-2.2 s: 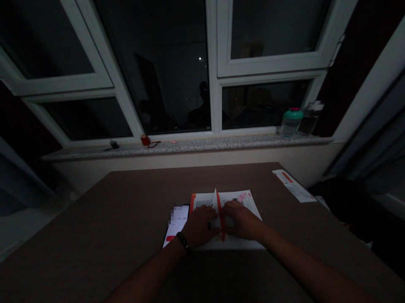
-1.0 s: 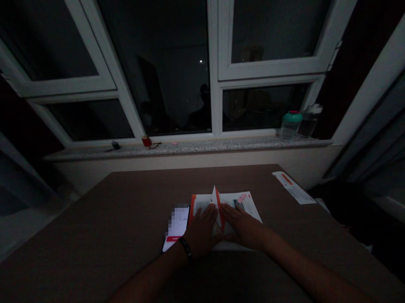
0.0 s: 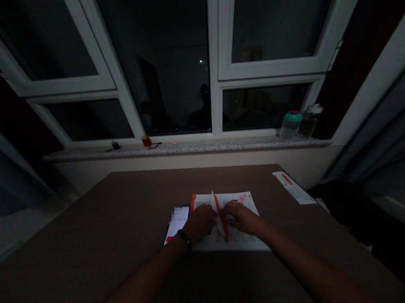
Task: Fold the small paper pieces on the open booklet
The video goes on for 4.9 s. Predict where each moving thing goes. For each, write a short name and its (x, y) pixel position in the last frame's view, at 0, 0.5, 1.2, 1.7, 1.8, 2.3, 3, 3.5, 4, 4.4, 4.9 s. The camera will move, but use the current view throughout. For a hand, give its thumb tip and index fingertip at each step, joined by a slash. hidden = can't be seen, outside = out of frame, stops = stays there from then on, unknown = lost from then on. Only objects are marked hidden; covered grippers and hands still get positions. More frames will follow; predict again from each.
right hand: (226, 222)/(221, 219) (227, 220)/(219, 216) (229, 213)/(225, 213) (228, 219)/(224, 212) (228, 221)/(224, 213) (226, 218)/(225, 219) (222, 217)/(225, 219) (224, 217)/(225, 219) (222, 217)/(226, 219) (222, 218)/(226, 217) (231, 217)/(225, 217)

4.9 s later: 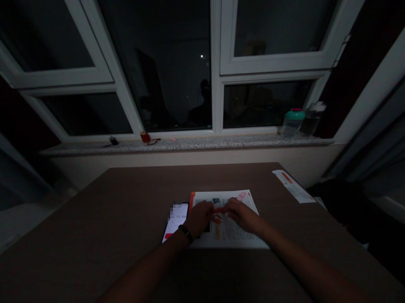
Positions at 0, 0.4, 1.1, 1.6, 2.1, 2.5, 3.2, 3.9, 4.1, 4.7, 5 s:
left hand: (212, 214)/(214, 215) (219, 220)/(215, 220) (214, 223)/(221, 216) (215, 224)/(219, 213) (216, 221)/(223, 212) (217, 216)/(222, 213) (218, 213)/(220, 215) (220, 214)/(221, 215) (219, 212)/(219, 212) stops
right hand: (230, 215)/(224, 215) (226, 212)/(222, 213) (225, 219)/(221, 207) (227, 213)/(220, 207) (225, 218)/(221, 210) (224, 220)/(221, 211) (223, 213)/(223, 214) (223, 215)/(222, 215) (224, 212)/(225, 216) stops

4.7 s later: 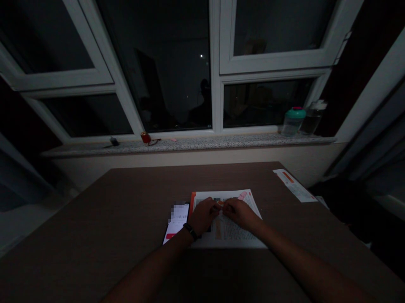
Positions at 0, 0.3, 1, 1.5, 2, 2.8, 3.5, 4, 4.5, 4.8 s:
folded printed paper with orange edge: (220, 206) (220, 206) (219, 205) (221, 205) (221, 215) (221, 215) (221, 215) (222, 211) stops
left hand: (217, 212)/(221, 210) (217, 212)/(220, 209) (218, 210)/(220, 212) (213, 213)/(224, 209) (216, 214)/(219, 215) (216, 220)/(219, 212) (217, 222)/(219, 212) (219, 218)/(222, 220) (218, 220)/(221, 214) (219, 220)/(222, 203)
right hand: (226, 212)/(227, 213) (227, 212)/(226, 212) (226, 210)/(225, 210) (229, 211)/(226, 214) (225, 211)/(223, 208) (227, 223)/(220, 207) (226, 225)/(218, 207) (225, 213)/(220, 211) (227, 212)/(225, 208) (226, 211)/(225, 203)

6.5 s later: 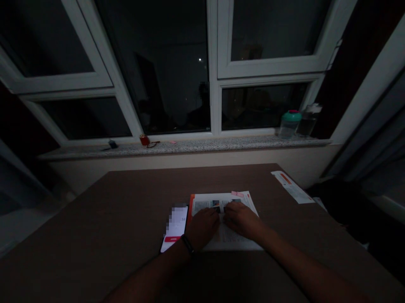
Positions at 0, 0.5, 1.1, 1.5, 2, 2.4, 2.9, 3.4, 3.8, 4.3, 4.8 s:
left hand: (218, 221)/(218, 223) (218, 217)/(218, 221) (218, 216)/(218, 218) (217, 217)/(217, 217) (213, 218)/(215, 217) (214, 218)/(220, 214) (222, 229)/(222, 219) (224, 230)/(222, 218) (218, 220)/(220, 218) stops
right hand: (227, 221)/(227, 223) (226, 216)/(227, 219) (226, 216)/(227, 218) (226, 217)/(227, 215) (229, 216)/(228, 217) (227, 215)/(228, 218) (226, 213)/(224, 212) (223, 226)/(223, 211) (223, 222)/(223, 213) (223, 227)/(223, 209) (223, 226)/(222, 208)

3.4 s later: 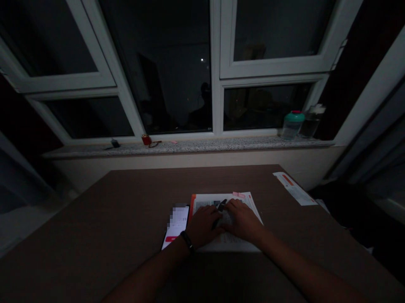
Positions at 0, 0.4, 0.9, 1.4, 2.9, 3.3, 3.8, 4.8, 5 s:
folded printed paper with orange edge: (221, 209) (218, 217) (218, 217) (218, 217) (220, 214) stops
left hand: (225, 231)/(223, 219) (219, 220)/(221, 219) (218, 220)/(221, 218) (218, 220)/(221, 218) (216, 219)/(220, 215) (217, 220)/(221, 216) (217, 218)/(218, 221) (217, 212)/(216, 215) (216, 213)/(216, 215)
right hand: (224, 227)/(224, 212) (224, 223)/(224, 213) (224, 227)/(224, 209) (224, 226)/(224, 208) (224, 220)/(222, 218) (225, 219)/(224, 219) (225, 221)/(222, 219) (224, 213)/(227, 215) (224, 214)/(227, 215)

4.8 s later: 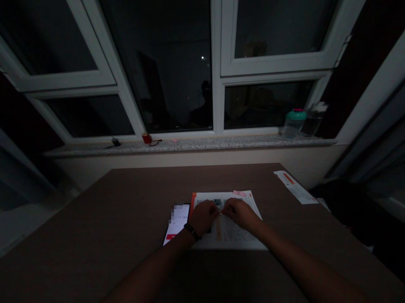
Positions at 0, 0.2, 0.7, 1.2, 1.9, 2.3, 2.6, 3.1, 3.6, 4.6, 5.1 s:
folded printed paper with orange edge: (220, 211) (221, 211) (220, 211) (219, 209) (221, 220) stops
left hand: (218, 210)/(216, 213) (217, 211)/(216, 214) (212, 214)/(216, 212) (211, 212)/(216, 213) (219, 218)/(221, 215) (219, 222)/(220, 217) (219, 223)/(221, 214) (219, 225)/(222, 211) (219, 222)/(222, 210) stops
right hand: (224, 211)/(228, 213) (224, 212)/(227, 213) (225, 212)/(227, 210) (232, 213)/(220, 210) (228, 220)/(218, 215) (228, 224)/(221, 211) (228, 225)/(221, 211) (229, 225)/(221, 211) (228, 221)/(221, 208) (227, 220)/(221, 212) (227, 216)/(224, 215)

